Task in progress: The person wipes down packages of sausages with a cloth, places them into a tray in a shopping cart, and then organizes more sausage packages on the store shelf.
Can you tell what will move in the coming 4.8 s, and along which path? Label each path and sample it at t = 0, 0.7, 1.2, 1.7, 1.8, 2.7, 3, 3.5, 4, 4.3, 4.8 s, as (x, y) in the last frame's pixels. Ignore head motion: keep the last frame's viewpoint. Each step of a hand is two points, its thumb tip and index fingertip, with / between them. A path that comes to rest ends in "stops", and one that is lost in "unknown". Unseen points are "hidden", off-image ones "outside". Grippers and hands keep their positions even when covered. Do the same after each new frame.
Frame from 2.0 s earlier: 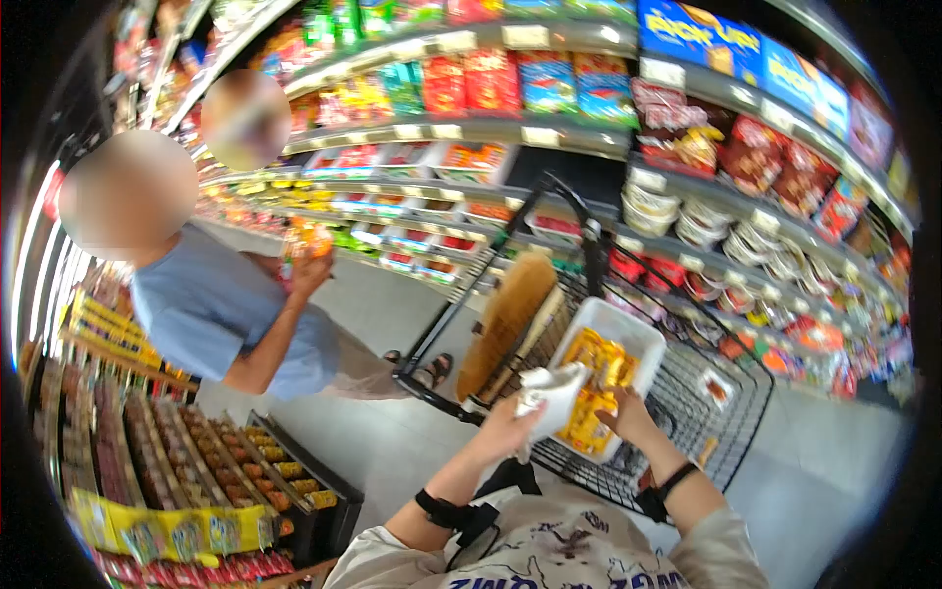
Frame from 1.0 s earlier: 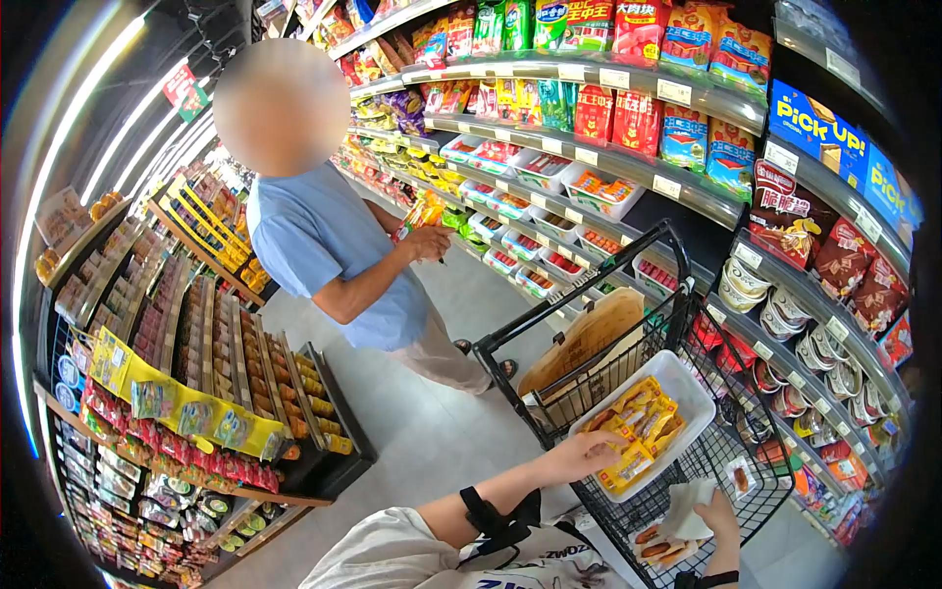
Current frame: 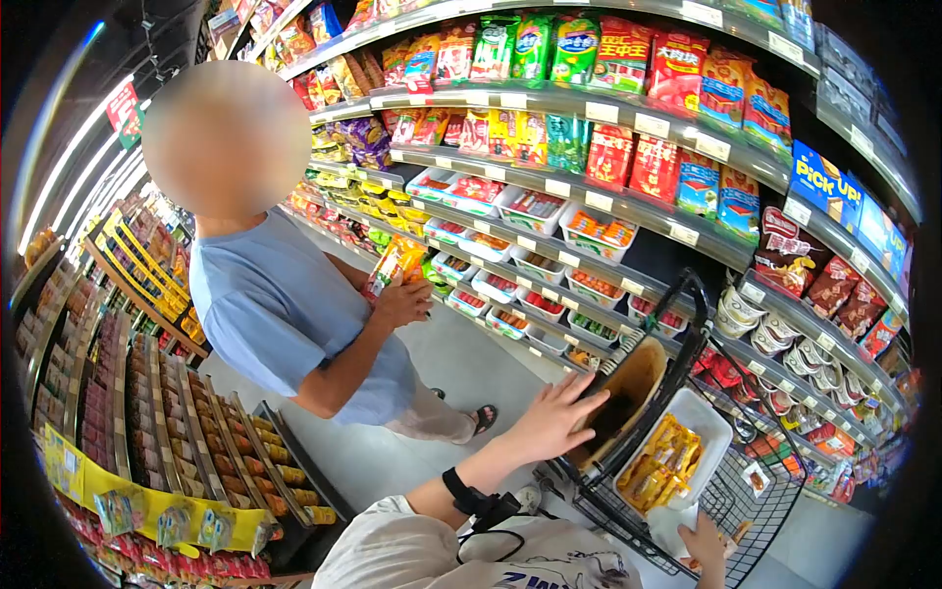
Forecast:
white cloth: (671, 530) (690, 539) (720, 484) (750, 492) (754, 485) (742, 195) (742, 210) (730, 244) (710, 253) (706, 257) (709, 264)
black wire shopping cart: (680, 449) (720, 466) (768, 494) (781, 495) (787, 488) (800, 441) stops
large orange and blue sausage bag: (765, 113) (765, 113) (765, 113) (765, 113) (765, 113) (765, 113) (765, 113) (765, 113) (767, 114) (769, 115) (774, 131)
left hand: (589, 431)/(605, 392) (611, 486)/(643, 461) (665, 542)/(690, 517) (696, 385)/(705, 364) (712, 354)/(719, 337) (734, 197)/(731, 192) (739, 210)/(732, 200) (721, 246)/(720, 237) (703, 256)/(704, 246) (698, 254)/(698, 247) (697, 231)/(699, 232)
right hand: (682, 532)/(693, 520) (692, 551)/(699, 549) (716, 492)/(722, 476) (741, 503)/(761, 483) (748, 495)/(761, 477) (764, 183)/(772, 172) (785, 147)/(786, 130) (780, 130)/(795, 140) (774, 125)/(788, 142) (780, 120)/(789, 134) (798, 140)/(793, 149)

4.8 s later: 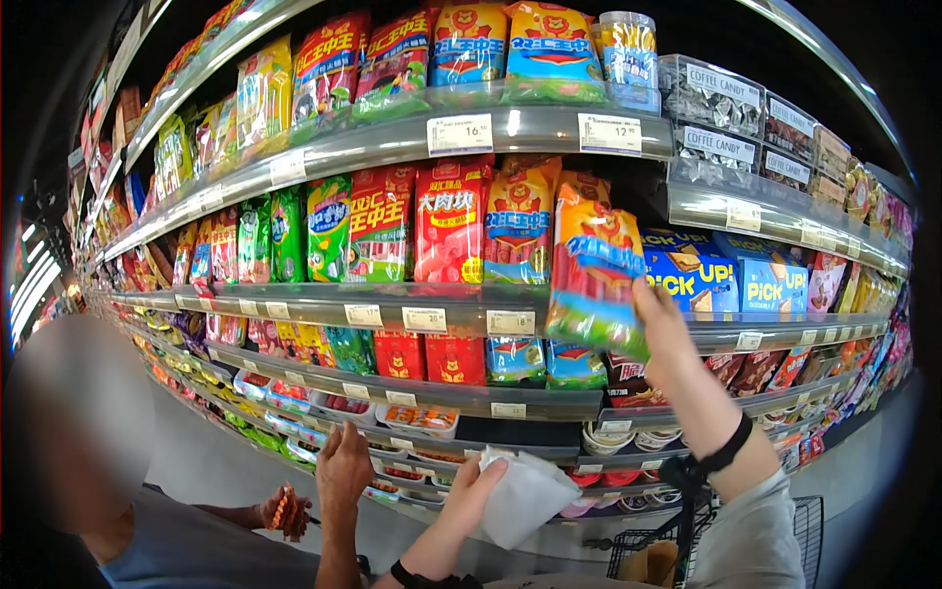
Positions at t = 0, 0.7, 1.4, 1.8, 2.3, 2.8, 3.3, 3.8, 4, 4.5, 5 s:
white cloth: (524, 495) (535, 503) (506, 499) (504, 500) (487, 502) (470, 512) (457, 520) (449, 529) (446, 531) (438, 539) (497, 523)
large orange and blue sausage bag: (598, 274) (531, 351) (494, 360) (489, 358) (468, 361) (457, 376) (425, 389) (348, 416) (350, 417) (386, 468) (386, 468)
left hand: (499, 464)/(507, 452) (520, 480)/(503, 441) (459, 437)/(479, 431) (458, 440)/(474, 432) (443, 445)/(455, 432) (426, 465)/(443, 447) (442, 457)/(448, 441) (371, 479)/(374, 435) (410, 473)/(405, 422) (365, 443)/(358, 441) (508, 494)/(517, 474)
right hand: (637, 278)/(631, 288) (570, 388)/(570, 382) (540, 441)/(537, 391) (529, 457)/(531, 426) (512, 448)/(513, 423) (479, 414)/(486, 407) (449, 441)/(465, 423) (394, 500)/(391, 445) (401, 505)/(389, 451) (418, 505)/(410, 442) (542, 516)/(537, 486)

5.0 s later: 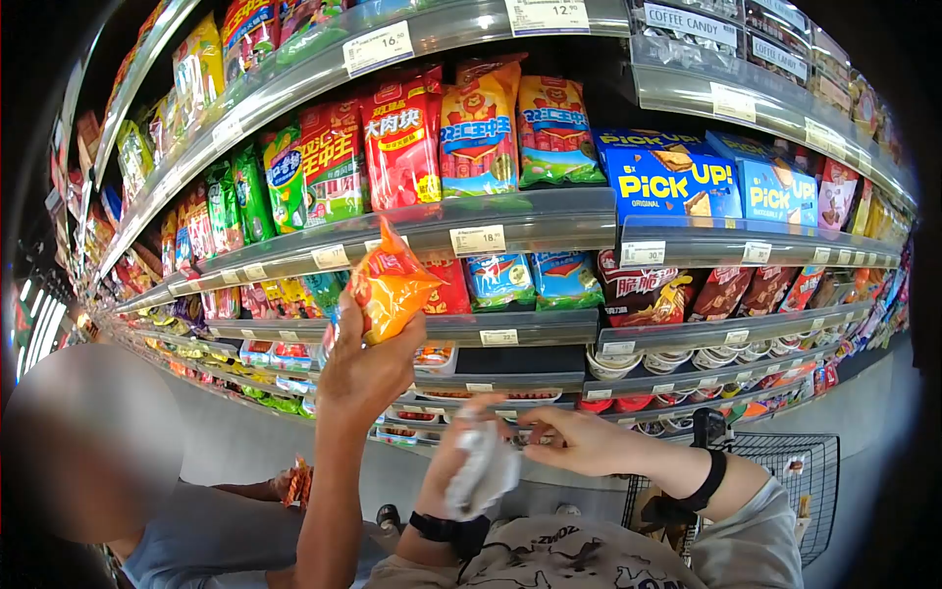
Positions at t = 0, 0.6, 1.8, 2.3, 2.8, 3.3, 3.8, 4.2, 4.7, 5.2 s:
white cloth: (481, 467) (525, 496) outside outside outside outside (719, 588) (762, 571) (743, 541) (742, 523)
black wire shopping cart: (743, 498) (743, 498) (743, 498) (743, 498) (743, 498) (743, 498) (701, 526) (680, 537) (659, 535) (659, 529)
left hand: (489, 434)/(501, 410) (520, 464)/(512, 452) outside outside outside outside outside/(621, 582) outside/(570, 566) outside/(525, 574) outside/(513, 577)
right hand: (527, 458)/(523, 422) (548, 369)/(545, 296) outside outside outside outside outside (770, 575)/(776, 566) (747, 547)/(753, 526) (749, 520)/(756, 505)

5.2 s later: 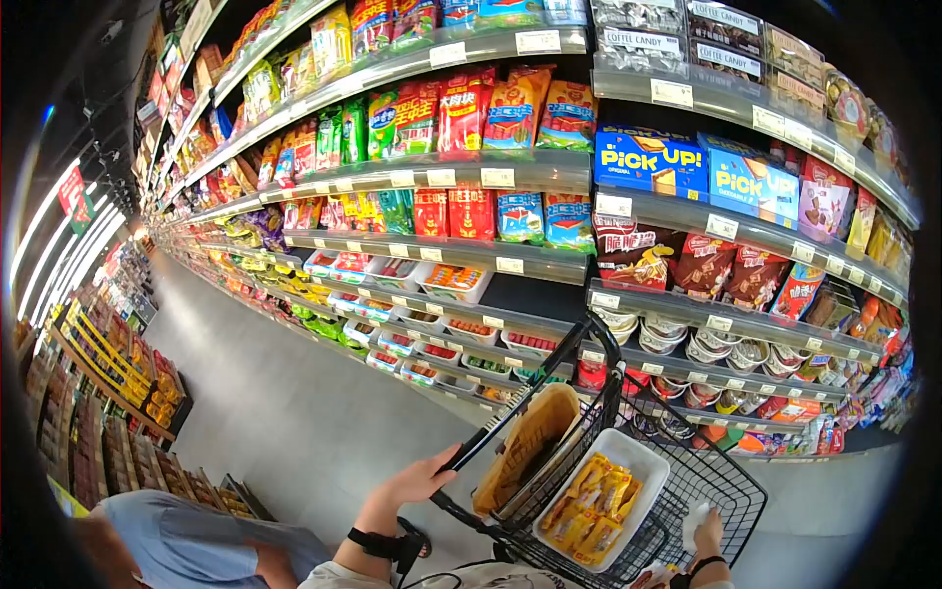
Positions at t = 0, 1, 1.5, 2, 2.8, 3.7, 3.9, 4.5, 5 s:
white cloth: (696, 524) (643, 459) (509, 460) (503, 501) (492, 478) (569, 479) (575, 493) (581, 507) (581, 452)
black wire shopping cart: (606, 479) (626, 489) stops
small white and yellow sausage packet: hidden (551, 474) (529, 480) (514, 443) (529, 479) (576, 476) (567, 473) (561, 512) (583, 500)
left hand: (454, 474)/(458, 446) (545, 457)/(566, 461) (498, 438)/(519, 449) (471, 402)/(506, 410) (508, 429)/(535, 449) (554, 455)/(584, 461) (542, 438)/(574, 447) (562, 491)/(571, 508) (573, 465)/(581, 467)
right hand: (705, 524)/(715, 510) (652, 472)/(654, 455) (512, 483)/(511, 459) (509, 524)/(509, 503) (479, 531)/(474, 495) (552, 514)/(571, 473) (562, 524)/(570, 487) (595, 497)/(618, 481) (556, 500)/(577, 474)

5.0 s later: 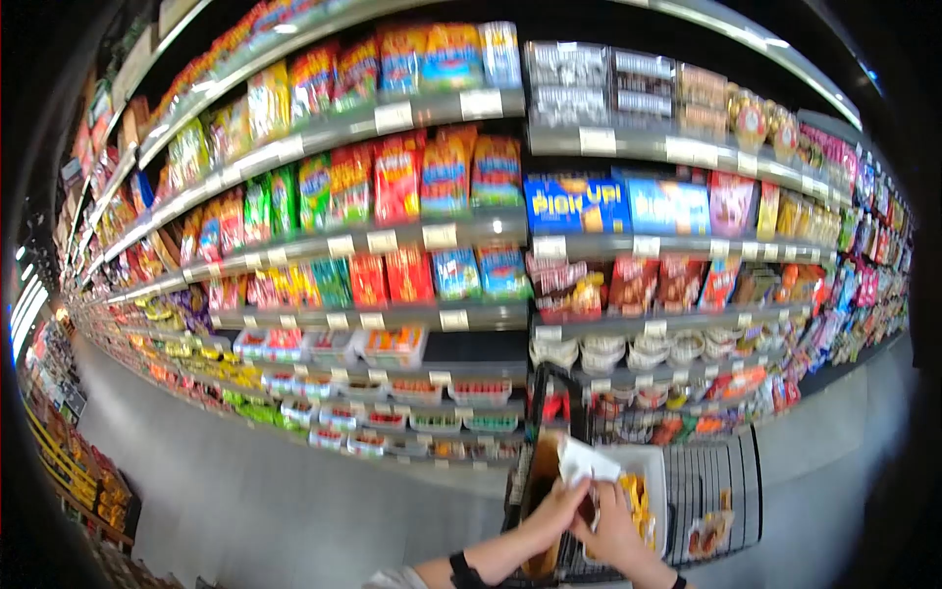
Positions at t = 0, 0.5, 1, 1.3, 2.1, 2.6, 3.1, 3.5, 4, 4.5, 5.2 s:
white cloth: (586, 462) (618, 453) (623, 491) (571, 459) (616, 502) (556, 435) (601, 471) (576, 509) (571, 506) (541, 510) (513, 517)
small white and yellow sausage packet: (592, 508) (620, 478) (643, 451) (649, 459) (631, 463) (602, 477) (628, 469) (647, 462) (650, 501) (596, 486) hidden
left hand: (585, 475)/(588, 477) (606, 482)/(616, 451) (603, 523)/(628, 497) (556, 477)/(562, 462) (601, 526)/(613, 509) (553, 464)/(551, 441) (586, 506)/(606, 481) (552, 524)/(562, 507) (549, 520)/(561, 507) (515, 519)/(528, 507) (488, 526)/(502, 518)
right hand: (582, 509)/(594, 479) (624, 467)/(603, 456) (658, 454)/(634, 442) (679, 449)/(654, 433) (656, 456)/(631, 444) (617, 463)/(605, 457) (636, 458)/(612, 450) (671, 449)/(654, 443) (644, 510)/(649, 499) (589, 495)/(595, 480) (680, 500)/(682, 494)

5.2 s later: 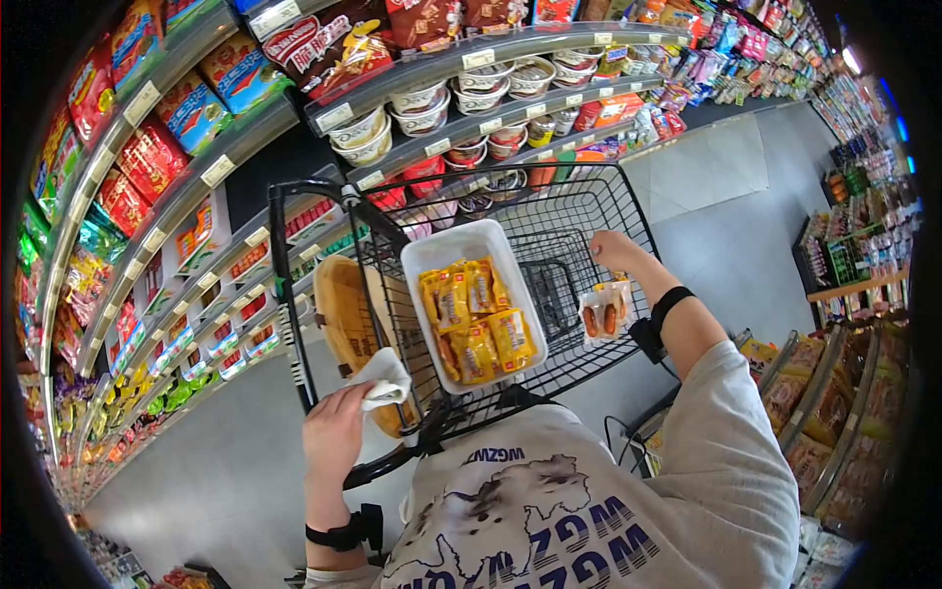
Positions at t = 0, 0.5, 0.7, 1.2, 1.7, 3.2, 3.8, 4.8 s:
white cloth: (381, 378) (360, 384) (370, 385) (365, 361) (435, 275) (362, 335) (424, 330) (298, 338)
small white and yellow sausage packet: (601, 309) (601, 309) (589, 346) (549, 350) hidden (364, 395) (382, 404) (379, 399)
left hand: (360, 407)/(369, 388) (349, 411)/(344, 398) (364, 410)/(356, 406) (363, 392)/(354, 386) (445, 336)/(440, 278) (358, 371)/(350, 354) (427, 379)/(408, 328) (330, 359)/(313, 335)
right hand: (592, 256)/(591, 248) (586, 328)/(574, 315) (583, 323)/(574, 317) (596, 304)/(592, 290) (463, 261)/(422, 256) (485, 285)/(435, 287) (471, 284)/(409, 310) (449, 309)/(444, 304)

